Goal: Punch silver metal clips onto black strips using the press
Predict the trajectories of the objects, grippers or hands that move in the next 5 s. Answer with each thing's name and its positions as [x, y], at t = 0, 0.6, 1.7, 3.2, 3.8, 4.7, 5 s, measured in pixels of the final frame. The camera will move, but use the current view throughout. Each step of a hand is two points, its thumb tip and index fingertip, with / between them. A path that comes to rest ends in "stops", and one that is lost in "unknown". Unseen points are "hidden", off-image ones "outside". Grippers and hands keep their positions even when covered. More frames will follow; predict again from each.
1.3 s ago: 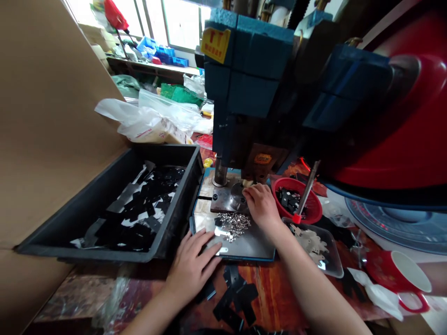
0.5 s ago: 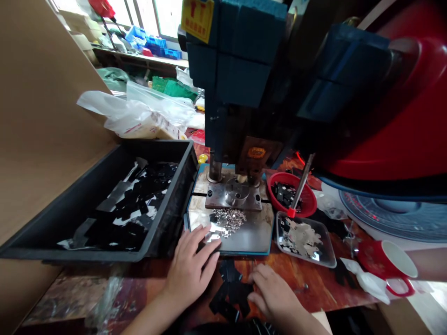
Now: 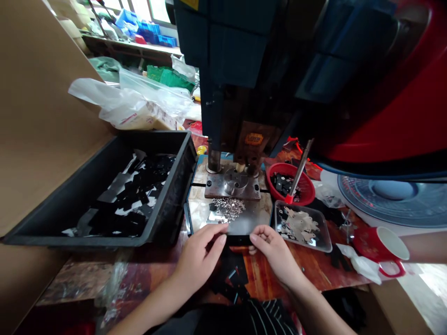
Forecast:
black strip: [238, 240] [242, 235] [243, 216] [233, 172] stops
silver metal clip: hidden hidden hidden hidden hidden [212, 228] [211, 211]
left hand: [222, 235]/[229, 225] [236, 195]/[233, 180] [234, 219]/[234, 218] [231, 174]/[234, 170] [205, 216]/[209, 212] [207, 229]/[207, 229] [205, 215]/[208, 212]
right hand: [250, 234]/[254, 240] [255, 230]/[258, 236] [244, 220]/[238, 211] [241, 176]/[239, 171] [259, 224]/[254, 215] [253, 224]/[247, 224] [242, 176]/[240, 178]

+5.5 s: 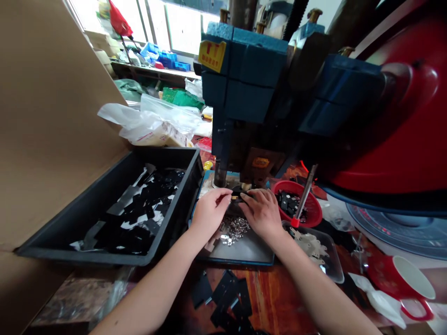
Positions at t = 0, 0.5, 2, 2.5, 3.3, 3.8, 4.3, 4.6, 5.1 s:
black strip: hidden hidden hidden hidden [223, 284] [226, 280] [223, 233] [226, 231] [232, 233]
left hand: [229, 196]/[233, 194] [235, 191]/[237, 190] [210, 233]/[213, 228] [216, 269]/[222, 266] [220, 292]/[225, 280] [219, 288]/[221, 288] [217, 236]/[221, 224] [219, 237]/[224, 220] [221, 237]/[226, 221]
right hand: [243, 204]/[241, 195] [245, 205]/[243, 194] [294, 222]/[285, 217] [250, 197]/[251, 193] [239, 243]/[236, 243] [246, 195]/[244, 197] [252, 198]/[248, 197] [249, 224]/[240, 225] [245, 227]/[239, 228]

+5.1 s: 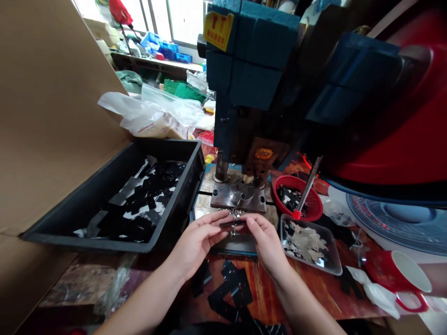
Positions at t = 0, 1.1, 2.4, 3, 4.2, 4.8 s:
black strip: [233, 223] [239, 183] [241, 186] stops
silver metal clip: hidden hidden hidden [216, 213] [238, 183] [242, 187]
left hand: [222, 228]/[227, 212] [236, 186]/[238, 179] [207, 253]/[215, 246] [226, 208]/[230, 206] [235, 184]/[235, 181] [220, 202]/[221, 197]
right hand: [246, 219]/[239, 219] [249, 186]/[247, 184] [263, 257]/[254, 252] [244, 186]/[242, 187] [242, 198]/[241, 188] [302, 216]/[284, 212]

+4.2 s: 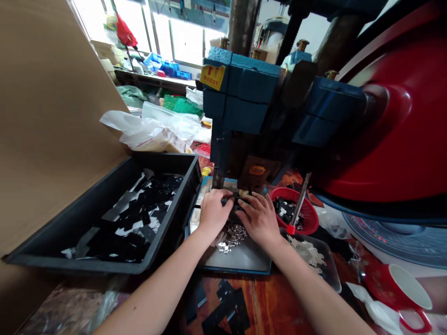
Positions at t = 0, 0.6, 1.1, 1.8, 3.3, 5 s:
black strip: [236, 198] [236, 198] [236, 198] [282, 217] hidden hidden
black strip: hidden hidden hidden [226, 290] [225, 232] [237, 197]
left hand: [231, 197]/[232, 195] [216, 217]/[218, 212] [213, 226]/[215, 220] [223, 326]/[226, 300] [216, 238]/[220, 221] [232, 198]/[237, 193]
right hand: [239, 212]/[238, 202] [298, 230]/[280, 226] [285, 221]/[274, 216] [281, 220]/[281, 216] [245, 227]/[237, 224] [244, 200]/[242, 197]

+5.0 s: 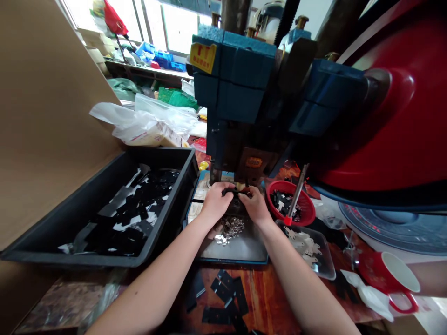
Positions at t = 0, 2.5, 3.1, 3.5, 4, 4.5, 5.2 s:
silver metal clip: hidden hidden hidden hidden hidden [213, 235] [229, 238]
left hand: [229, 192]/[234, 187] [219, 215]/[219, 209] [254, 262]/[263, 249] [253, 260]/[260, 249] [227, 246]/[233, 238] [211, 236]/[210, 236] [223, 240]/[230, 233]

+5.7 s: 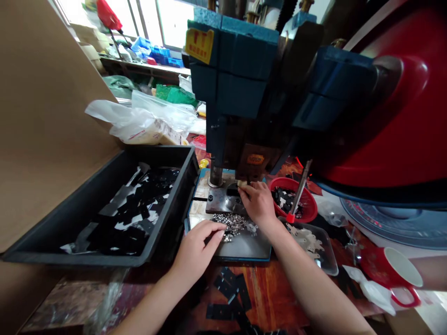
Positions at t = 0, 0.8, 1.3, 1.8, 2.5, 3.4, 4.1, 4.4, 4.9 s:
black strip: [235, 192] [235, 192] [235, 192] [235, 192] [235, 192] [235, 192] [238, 192] [269, 200] hidden
silver metal clip: [227, 232] [230, 201] [236, 190] [237, 191] [235, 190] [237, 192] [238, 193] hidden hidden
left hand: [221, 231]/[226, 229] [224, 203]/[228, 200] [228, 192]/[231, 190] [230, 188]/[233, 187] [229, 189]/[232, 187] [225, 201]/[228, 196] [201, 285]/[201, 268] [199, 288]/[199, 267] [198, 287]/[195, 265]
right hand: [241, 191]/[238, 190] [234, 204]/[235, 189] [244, 204]/[243, 191] [242, 201]/[239, 193] [238, 203]/[236, 194] [292, 220]/[277, 218] [243, 193]/[247, 195] [272, 197]/[273, 201] [232, 241]/[229, 242]

